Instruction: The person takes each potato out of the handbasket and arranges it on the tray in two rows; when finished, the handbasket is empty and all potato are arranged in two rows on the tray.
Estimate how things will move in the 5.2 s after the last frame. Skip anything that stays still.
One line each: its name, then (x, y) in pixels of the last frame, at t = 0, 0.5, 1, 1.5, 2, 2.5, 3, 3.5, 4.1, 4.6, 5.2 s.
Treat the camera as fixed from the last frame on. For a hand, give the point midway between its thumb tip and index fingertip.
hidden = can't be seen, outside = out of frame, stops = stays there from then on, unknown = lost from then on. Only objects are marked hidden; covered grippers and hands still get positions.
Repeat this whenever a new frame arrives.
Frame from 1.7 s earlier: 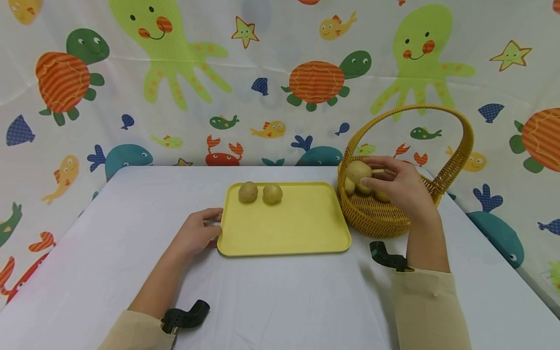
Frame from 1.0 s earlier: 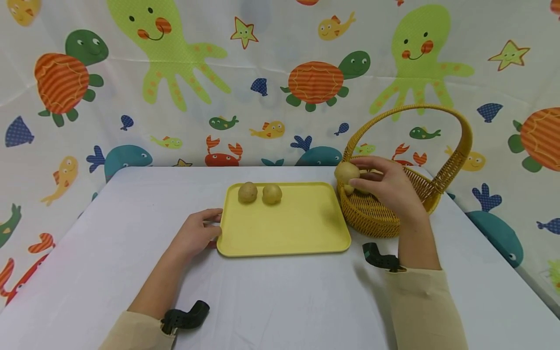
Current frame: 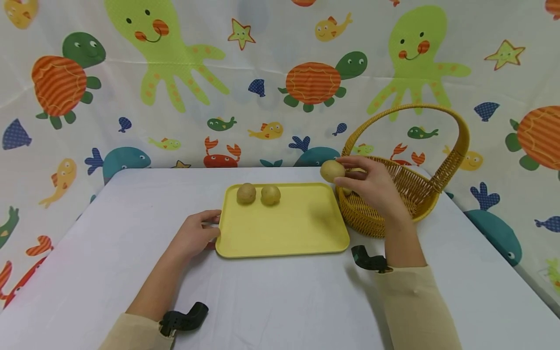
yellow-brown potato: (333, 171) (324, 173) (312, 174) (301, 178) (298, 183) (295, 190) (293, 195) stops
right hand: (332, 169) (323, 171) (309, 172) (298, 176) (294, 180) (291, 187) (289, 190) (289, 191) (289, 191) (292, 190) (290, 185)

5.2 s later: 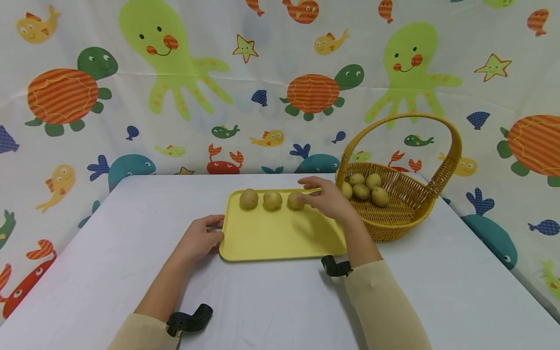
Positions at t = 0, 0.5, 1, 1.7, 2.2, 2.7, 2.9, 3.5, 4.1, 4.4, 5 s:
right hand: (292, 190) (296, 188) (306, 185) (320, 181) (338, 174) (356, 173) (361, 176) (373, 184) (374, 190) stops

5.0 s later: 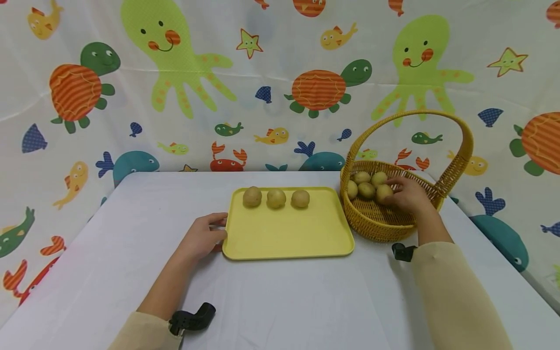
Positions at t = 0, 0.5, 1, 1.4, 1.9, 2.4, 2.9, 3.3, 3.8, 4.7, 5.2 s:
yellow-brown potato: (384, 194) (386, 187) (382, 183) (380, 181) (373, 179) (361, 180) (354, 180) (346, 181) (335, 180) (317, 185) (316, 191)
right hand: (381, 192) (382, 183) (379, 180) (376, 178) (370, 175) (358, 175) (351, 176) (344, 177) (332, 177) (314, 182) (313, 186)

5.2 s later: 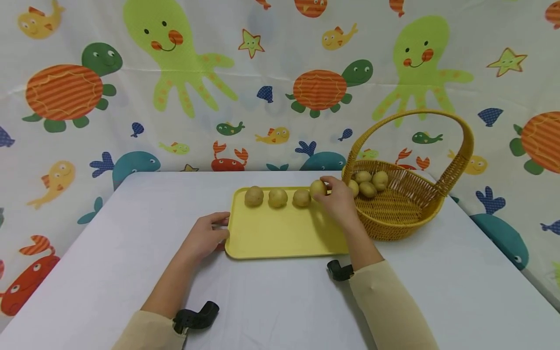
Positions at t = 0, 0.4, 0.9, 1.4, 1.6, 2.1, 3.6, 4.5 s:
right hand: (314, 186) (316, 190) (315, 192) (309, 197) (309, 197) (309, 198) (352, 176) (367, 186)

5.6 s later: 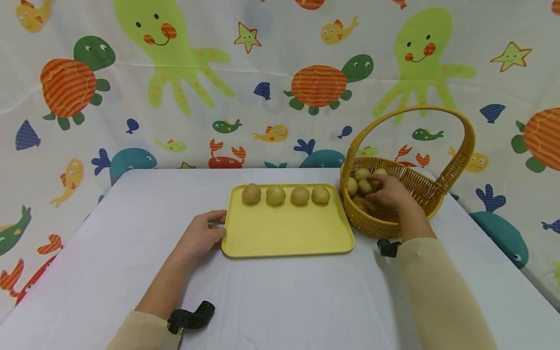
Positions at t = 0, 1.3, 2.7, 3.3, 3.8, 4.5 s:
yellow-brown potato: (366, 187) (366, 192) (362, 184) (357, 185) (350, 183) (320, 182)
right hand: (364, 187) (360, 191) (357, 182) (353, 183) (346, 181) (315, 181)

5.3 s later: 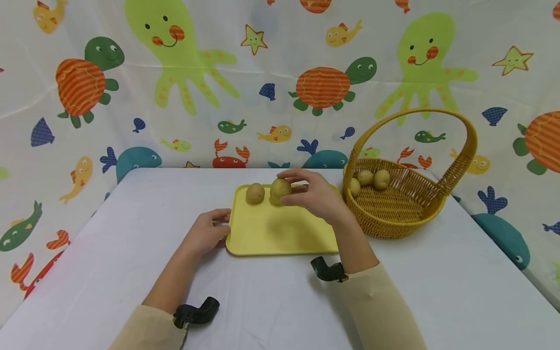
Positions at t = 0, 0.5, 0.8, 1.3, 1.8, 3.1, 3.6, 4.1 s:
yellow-brown potato: (281, 190) (263, 205) (258, 215) (257, 222) (255, 229) stops
right hand: (273, 189) (256, 205) (250, 215) (249, 222) (246, 229) (245, 231) (248, 226) (253, 213)

